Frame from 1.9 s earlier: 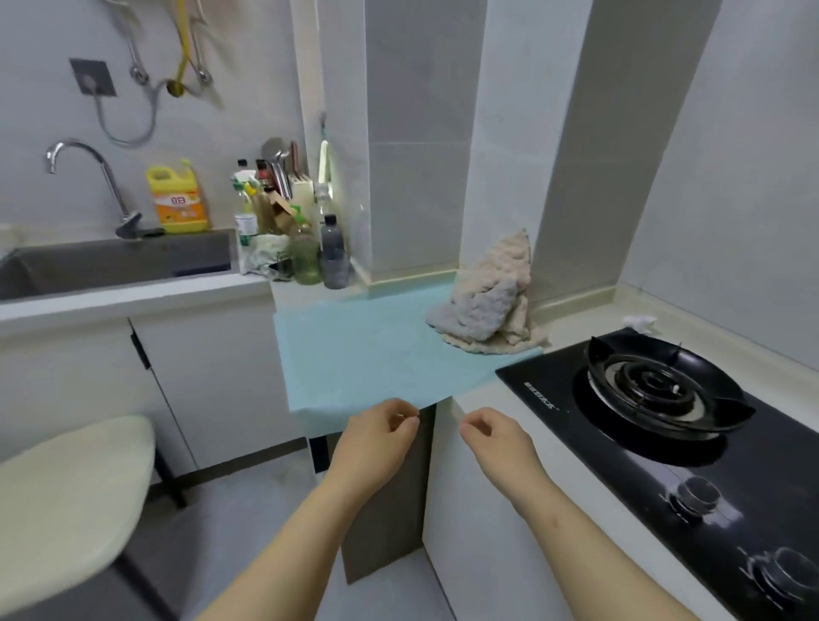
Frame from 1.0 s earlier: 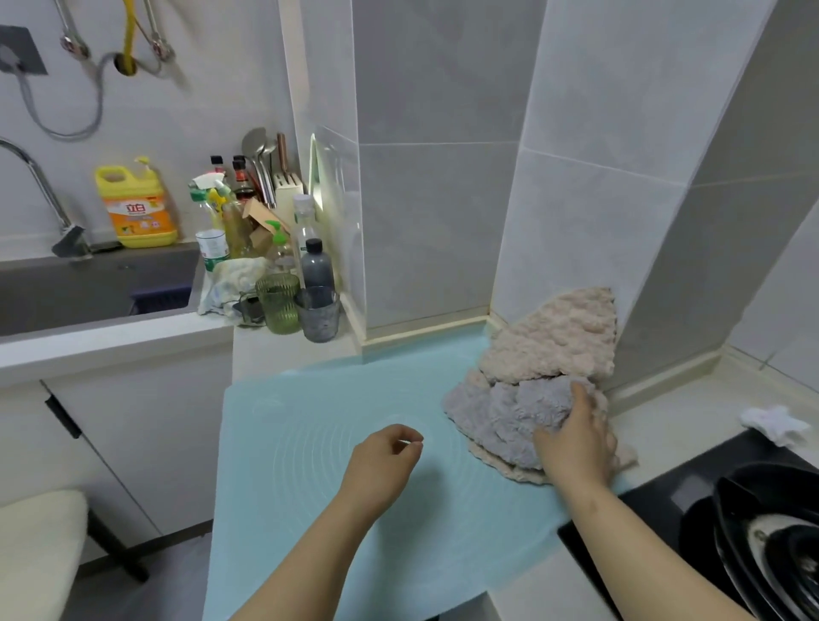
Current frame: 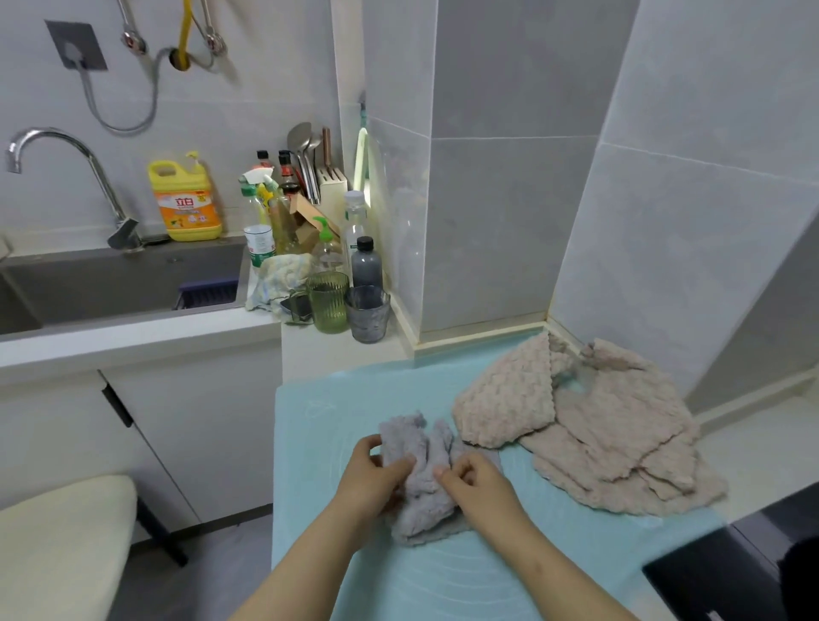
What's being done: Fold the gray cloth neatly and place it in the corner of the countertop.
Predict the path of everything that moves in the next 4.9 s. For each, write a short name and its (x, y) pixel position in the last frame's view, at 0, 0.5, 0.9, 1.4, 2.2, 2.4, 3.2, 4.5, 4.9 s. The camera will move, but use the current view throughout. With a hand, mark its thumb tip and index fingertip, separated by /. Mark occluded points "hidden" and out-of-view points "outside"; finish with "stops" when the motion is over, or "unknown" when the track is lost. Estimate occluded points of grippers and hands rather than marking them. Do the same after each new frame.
gray textured cloth: (426, 476) (394, 393) (364, 428) (370, 426) (380, 442) (384, 438) (376, 448) (362, 452) (363, 465)
left hand: (411, 460)/(396, 443) (363, 407)/(375, 383) (326, 464)/(324, 458) (343, 453)/(351, 446) (314, 485)/(319, 444) (331, 494)/(353, 464) (324, 484)/(336, 483) (324, 428)/(322, 392) (312, 447)/(313, 426)
right hand: (432, 466)/(449, 477) (394, 421)/(392, 405) (384, 450)/(412, 456) (392, 452)/(395, 467) (447, 456)/(442, 428) (389, 490)/(386, 442) (408, 503)/(406, 485) (430, 420)/(430, 384) (426, 536)/(426, 498)

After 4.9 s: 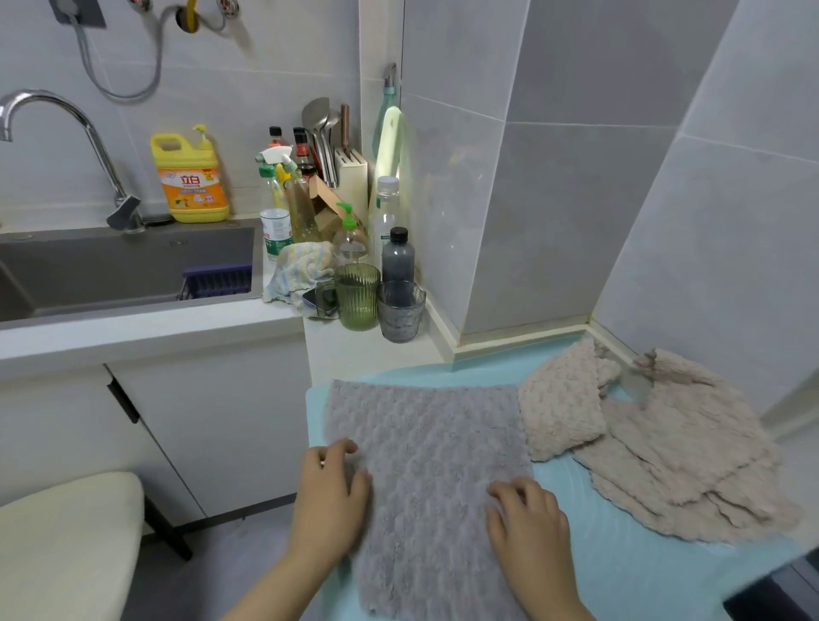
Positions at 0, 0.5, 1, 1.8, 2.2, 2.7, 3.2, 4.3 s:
gray textured cloth: (430, 493) (444, 506) (449, 504) (433, 510) (432, 508) (462, 568) (456, 508) (451, 484)
left hand: (359, 463)/(357, 439) (362, 556)/(340, 537) (370, 540)/(358, 534) (276, 585)/(263, 562) (285, 605)/(306, 587) outside (347, 444)/(344, 448) (364, 418)/(351, 435)
right hand: (480, 559)/(481, 519) (522, 588)/(498, 517) outside/(489, 542) (507, 599)/(493, 576) (528, 586)/(504, 577) outside (554, 481)/(553, 484) (537, 442)/(531, 446)

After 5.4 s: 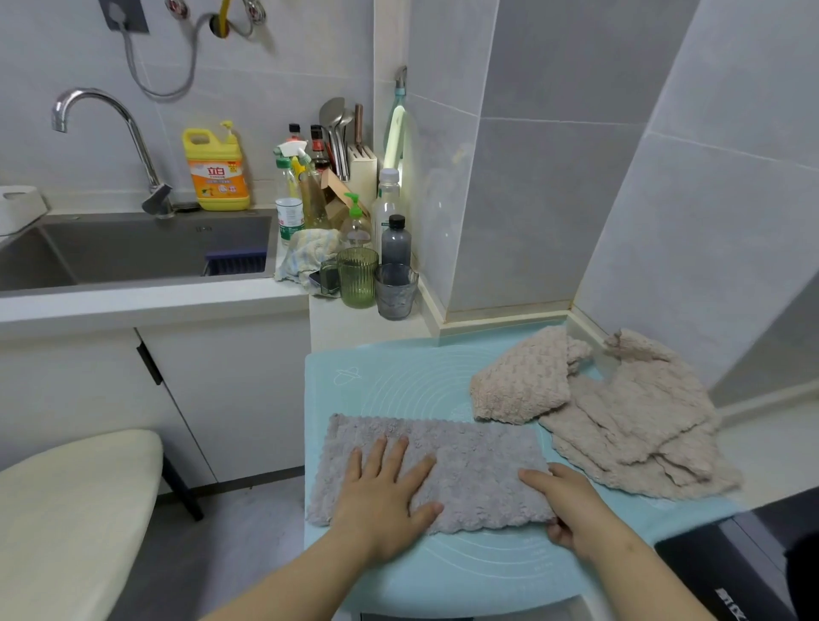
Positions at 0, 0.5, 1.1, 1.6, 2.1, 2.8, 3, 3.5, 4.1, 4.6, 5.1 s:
gray textured cloth: (438, 471) (399, 470) (369, 463) (371, 464) (376, 466) (416, 503) (456, 575) outside hidden hidden hidden
left hand: (439, 494)/(433, 443) (347, 387)/(365, 393) (334, 453)/(337, 434) (362, 446)/(356, 413) (368, 452)/(354, 415) (392, 488)/(395, 497) (421, 560)/(431, 567) outside unknown
right hand: (516, 473)/(520, 477) (408, 429)/(413, 401) (399, 440)/(401, 422) (371, 453)/(379, 415) (385, 459)/(390, 421) (449, 488)/(438, 478) (489, 550)/(462, 542) outside unknown

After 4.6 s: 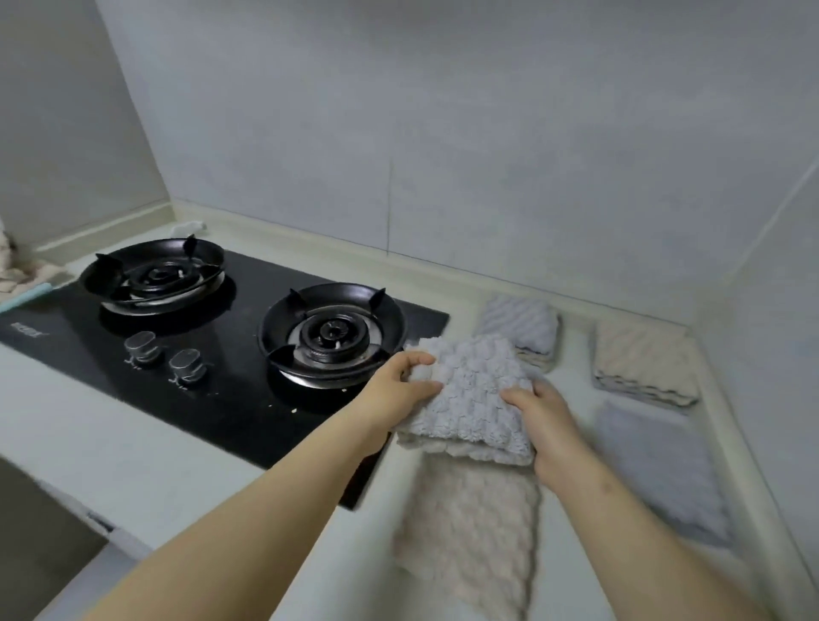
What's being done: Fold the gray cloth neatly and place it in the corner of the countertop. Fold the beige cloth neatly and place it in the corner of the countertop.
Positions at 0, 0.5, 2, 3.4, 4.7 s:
gray textured cloth: (466, 397) (619, 414) (644, 456) hidden hidden
left hand: (440, 387)/(436, 365) (591, 402)/(589, 371) (620, 446)/(601, 405) outside outside
right hand: (499, 394)/(492, 381) (659, 420)/(668, 418) (659, 437)/(672, 412) outside outside

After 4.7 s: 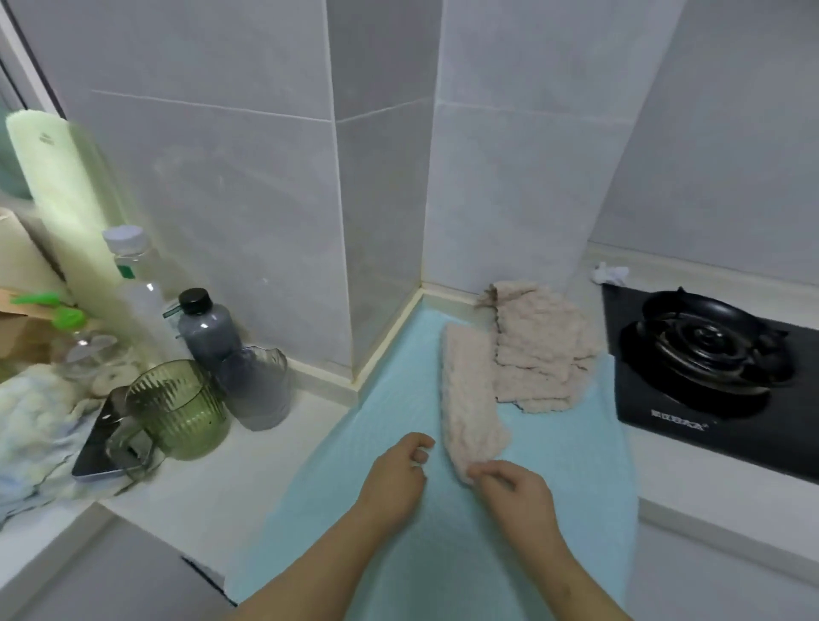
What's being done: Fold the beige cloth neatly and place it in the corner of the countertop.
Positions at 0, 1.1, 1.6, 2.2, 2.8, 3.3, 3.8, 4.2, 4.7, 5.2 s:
beige textured cloth: (470, 399) (443, 493) (445, 513) (416, 488) (410, 488) (437, 465) (444, 474) (437, 470) (436, 475) (435, 523)
left hand: (413, 466)/(435, 441) (436, 408)/(425, 391) (407, 490)/(405, 475) (380, 467)/(361, 409) (379, 428)/(383, 429) (374, 383)/(376, 403) (387, 528)/(392, 496) (330, 528)/(365, 502) (353, 499)/(354, 499) (364, 504)/(374, 486)
right hand: (475, 479)/(460, 476) (485, 446)/(474, 439) (494, 493)/(494, 488) (502, 490)/(514, 447) (483, 493)/(473, 478) (562, 408)/(584, 397) (458, 596)/(451, 524) (490, 593)/(483, 593) (506, 551)/(502, 545) (518, 594)/(535, 602)

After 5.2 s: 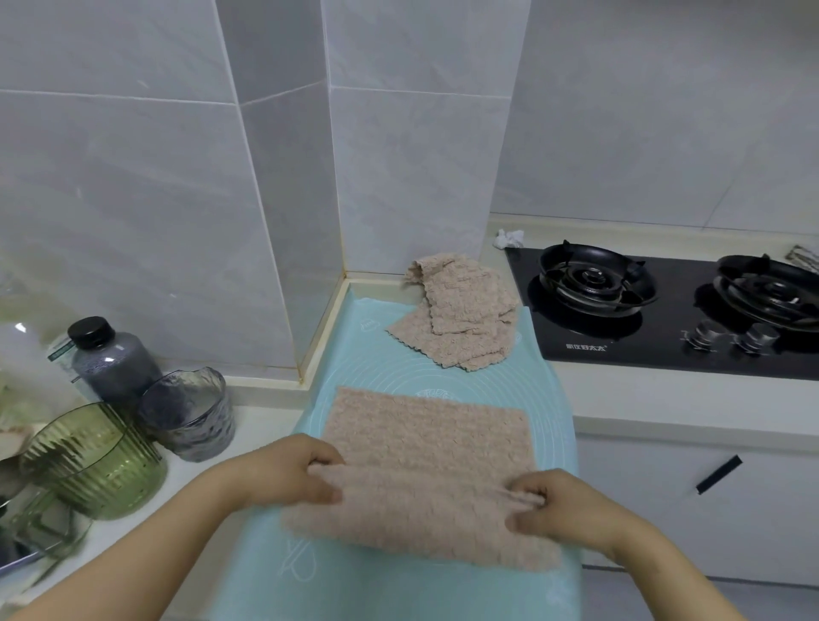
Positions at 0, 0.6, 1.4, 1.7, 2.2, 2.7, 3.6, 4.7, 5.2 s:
beige textured cloth: (426, 480) (427, 449) (436, 446) (431, 446) (429, 447) (426, 444) (403, 442) (374, 431) (369, 431)
left hand: (344, 494)/(350, 475) (344, 388)/(340, 397) (413, 404)/(402, 365) (444, 444)/(426, 405) (444, 443)/(426, 405) (407, 408)/(412, 408) (434, 417)/(422, 415) (355, 424)/(359, 444) (354, 437)/(342, 424)
right hand: (502, 523)/(517, 523) (514, 407)/(521, 425) (511, 431)/(538, 414) (500, 449)/(535, 450) (514, 462)/(527, 466) (502, 433)/(517, 436) (449, 441)/(444, 436) (386, 438)/(386, 400) (378, 441)/(388, 405)

